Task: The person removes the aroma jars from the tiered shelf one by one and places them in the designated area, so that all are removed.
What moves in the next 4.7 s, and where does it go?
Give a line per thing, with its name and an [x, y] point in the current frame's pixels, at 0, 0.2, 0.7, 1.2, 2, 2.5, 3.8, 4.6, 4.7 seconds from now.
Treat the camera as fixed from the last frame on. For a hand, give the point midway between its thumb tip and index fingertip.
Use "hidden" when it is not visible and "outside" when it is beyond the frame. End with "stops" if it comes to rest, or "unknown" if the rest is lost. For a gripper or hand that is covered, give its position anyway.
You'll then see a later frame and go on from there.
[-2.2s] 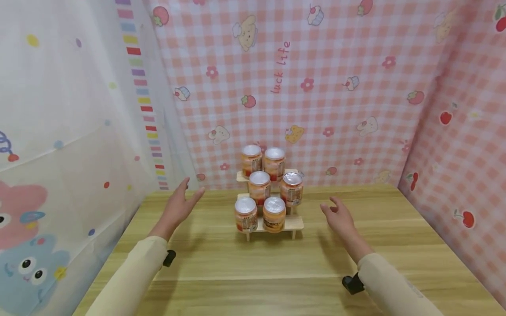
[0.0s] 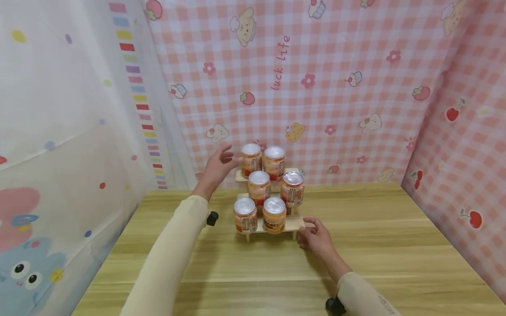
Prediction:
orange aroma jar with silver lid: [251, 159] [251, 159] [252, 159] [251, 159] [227, 156] [205, 176] [237, 252] [246, 255] [246, 254]
left hand: [237, 151] [242, 151] [248, 153] [250, 153] [226, 148] [204, 168] [236, 242] [245, 245] [245, 245]

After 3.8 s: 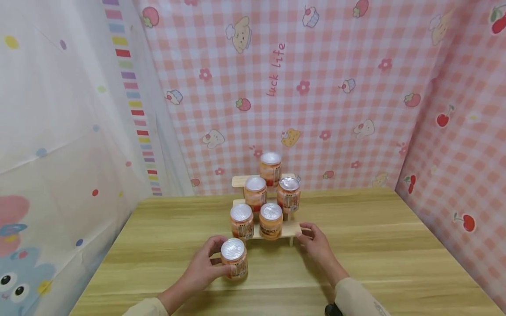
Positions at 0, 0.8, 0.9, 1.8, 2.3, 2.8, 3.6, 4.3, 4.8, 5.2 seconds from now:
orange aroma jar with silver lid: [270, 168] [270, 168] [270, 168] [270, 168] [270, 168] [270, 168] [270, 167] [270, 167] [257, 155] [239, 152]
left hand: [232, 248] [241, 251] [242, 251] [228, 234] [223, 207] [248, 163] [268, 160] [269, 161] [256, 149] [239, 146]

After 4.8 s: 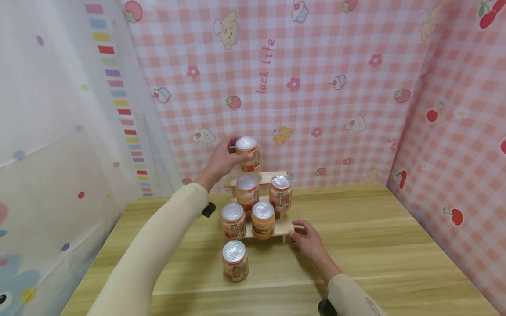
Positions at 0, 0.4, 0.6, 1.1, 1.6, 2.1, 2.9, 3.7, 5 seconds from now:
orange aroma jar with silver lid: [247, 154] [230, 151] [223, 153] [201, 165] [186, 197] [191, 230] [205, 261] stops
left hand: [247, 148] [229, 144] [223, 147] [200, 159] [185, 188] [191, 220] [205, 250] [197, 223] [239, 180]

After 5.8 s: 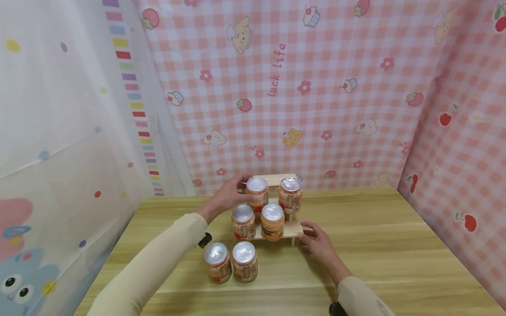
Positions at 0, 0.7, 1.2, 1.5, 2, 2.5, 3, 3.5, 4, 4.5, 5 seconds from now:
orange aroma jar with silver lid: [257, 194] [258, 193] [243, 175] [222, 173] [194, 196] [185, 228] [185, 250] [188, 259] [189, 264] stops
left hand: [256, 185] [257, 186] [242, 168] [221, 166] [195, 187] [186, 217] [187, 238] [189, 247] [190, 249] [189, 216] [201, 183]

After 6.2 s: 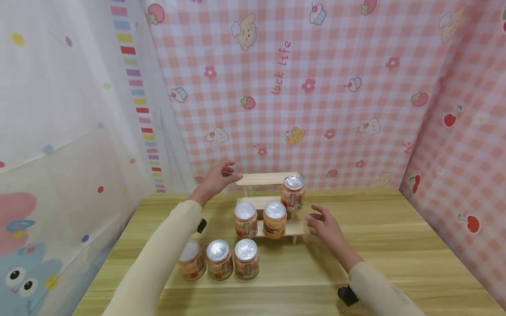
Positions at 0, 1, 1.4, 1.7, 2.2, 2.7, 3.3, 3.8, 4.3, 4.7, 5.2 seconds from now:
orange aroma jar with shiny foil lid: [293, 193] [293, 193] [293, 193] [292, 193] [294, 193] [299, 191] [305, 196] [304, 216] [291, 249] [281, 258] [275, 258]
left hand: [238, 168] [241, 177] stops
right hand: [306, 208] [292, 182] [291, 182] [290, 182] [291, 183] [298, 181] [303, 185] [301, 205] [288, 239] [278, 247] [272, 249]

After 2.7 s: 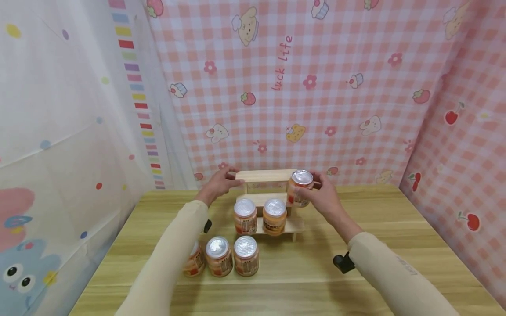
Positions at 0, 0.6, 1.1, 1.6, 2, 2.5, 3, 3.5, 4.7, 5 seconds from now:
orange aroma jar with shiny foil lid: [300, 189] [306, 193] [305, 214] [291, 247] [281, 255] [275, 256] stops
right hand: [298, 179] [303, 182] [302, 203] [288, 237] [277, 245] [272, 247] [275, 243] [281, 228] [273, 204] [271, 206]

